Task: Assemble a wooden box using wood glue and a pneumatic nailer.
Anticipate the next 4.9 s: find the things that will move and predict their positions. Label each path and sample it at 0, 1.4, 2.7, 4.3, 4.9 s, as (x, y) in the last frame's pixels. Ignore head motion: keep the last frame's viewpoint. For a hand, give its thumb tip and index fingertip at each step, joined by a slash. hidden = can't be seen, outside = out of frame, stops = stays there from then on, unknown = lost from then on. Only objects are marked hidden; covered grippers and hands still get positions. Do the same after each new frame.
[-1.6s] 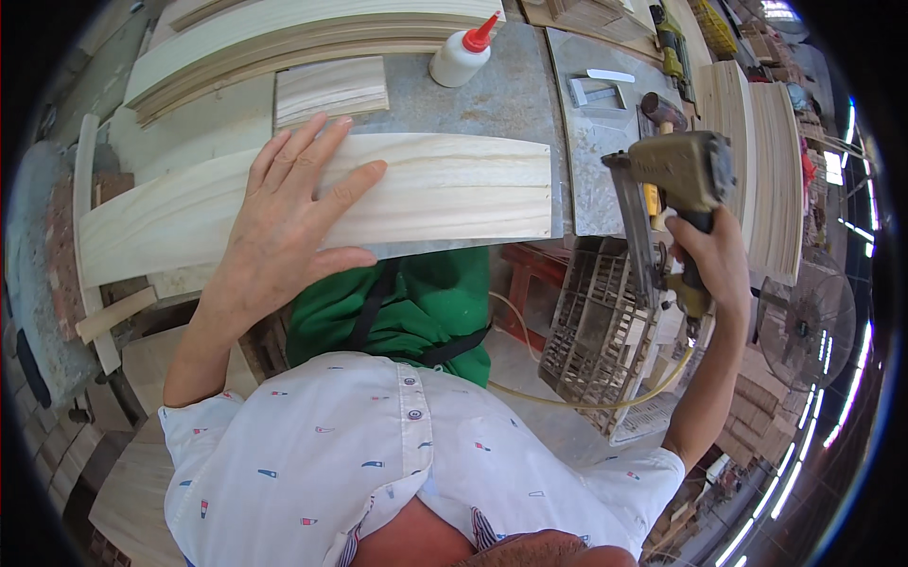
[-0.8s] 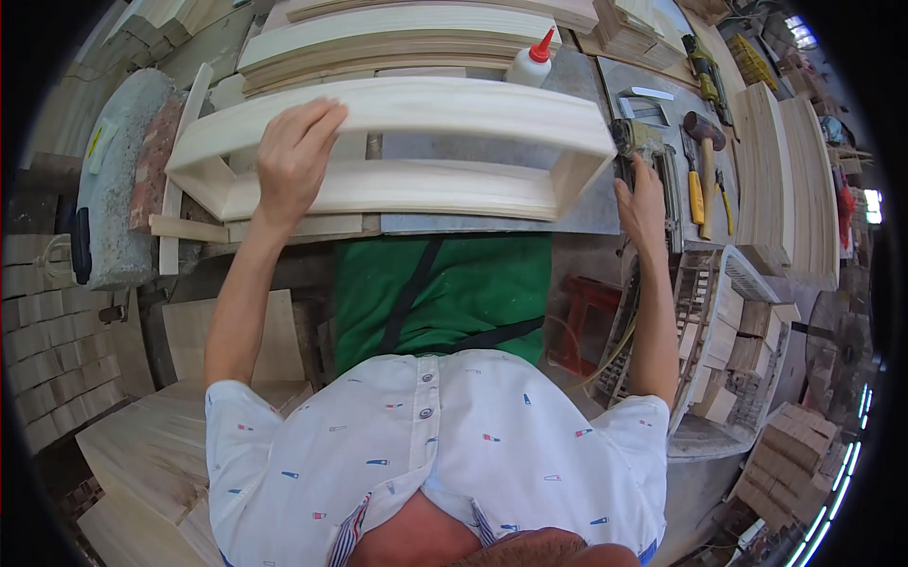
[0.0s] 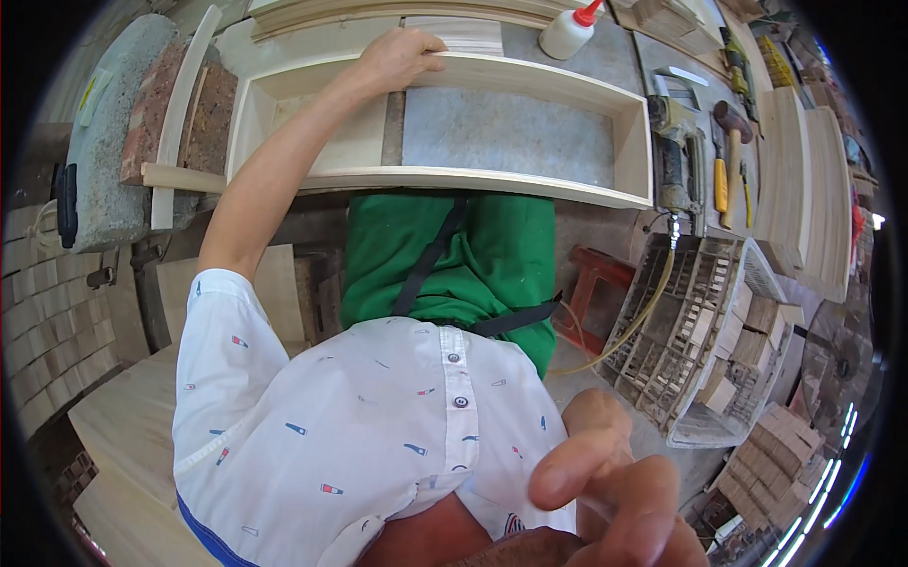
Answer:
rectangular wooden box frame: (443, 125) (392, 87) (372, 114) (366, 110) (372, 102)
white glue bottle with red nozzle: (569, 33) outside (286, 70) (272, 39) outside
left hand: (442, 63)/(441, 51) (468, 138)/(452, 68) (362, 156)/(349, 139) stops

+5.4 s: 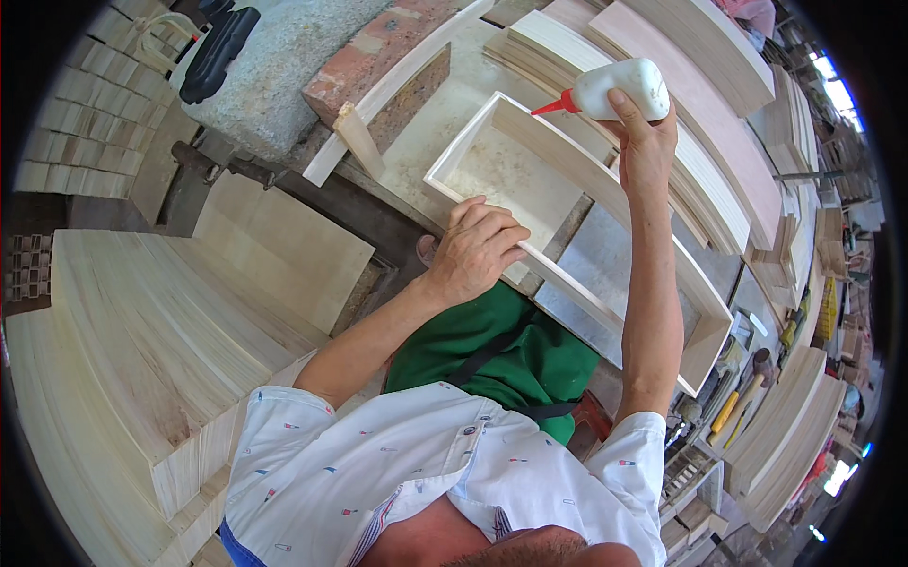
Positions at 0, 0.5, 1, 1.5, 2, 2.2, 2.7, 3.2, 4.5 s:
rectangular wooden box frame: (582, 234) (590, 238) (597, 240) (610, 255) (614, 261) (614, 258) (613, 263) (619, 265) (576, 240)
white glue bottle with red nozzle: (611, 94) (677, 163) (730, 243) (759, 309) (770, 352) (768, 360) (753, 394) (731, 436) (520, 171)
left hand: (520, 256)/(526, 237) (515, 253)/(523, 234) (512, 248)/(517, 229) (502, 244)/(511, 225) (500, 242)/(507, 223) (500, 240)/(506, 221) (499, 238)/(506, 218) (503, 236)/(511, 217) (444, 215)/(417, 166)
right hand: (616, 91)/(632, 76) (682, 162)/(698, 148) (733, 242)/(748, 230) (761, 310)/(775, 303) (773, 352)/(784, 351) (772, 361)/(783, 359) (758, 397)/(769, 394) (735, 440)/(748, 436) (524, 173)/(562, 139)

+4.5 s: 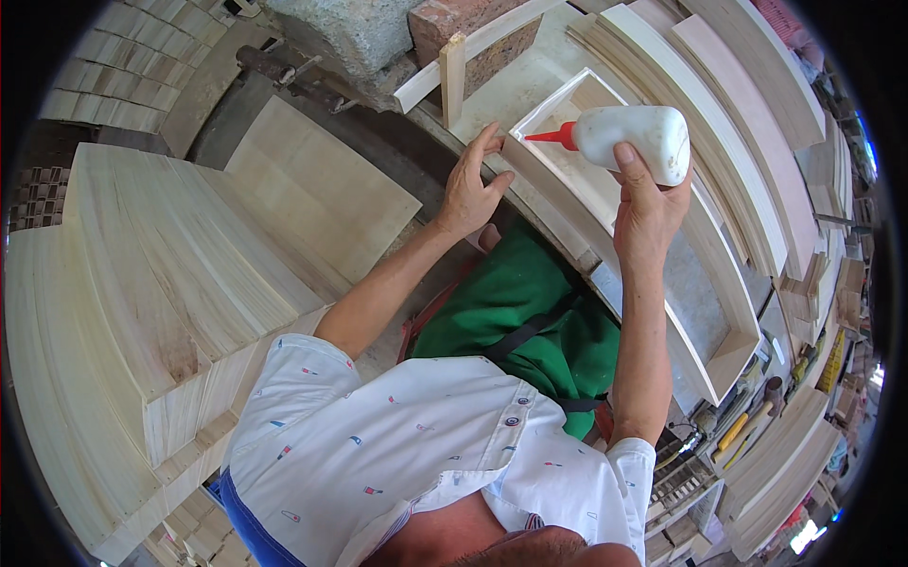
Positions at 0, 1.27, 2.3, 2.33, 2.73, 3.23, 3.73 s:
white glue bottle with red nozzle: (621, 140) (715, 315) (731, 447) (731, 448) (730, 485) (783, 324) (754, 295)
left hand: (510, 178)/(493, 123) (502, 173)/(489, 124) (482, 159)/(468, 123) (481, 159)/(468, 124) (477, 156)/(465, 122) (477, 163)/(467, 134) (472, 165)/(469, 142)
right hand: (621, 144)/(652, 124) (710, 323)/(744, 307) (729, 454)/(743, 453) (729, 455)/(743, 454) (730, 498)/(737, 490) (778, 334)/(792, 322) (770, 273)/(770, 268)

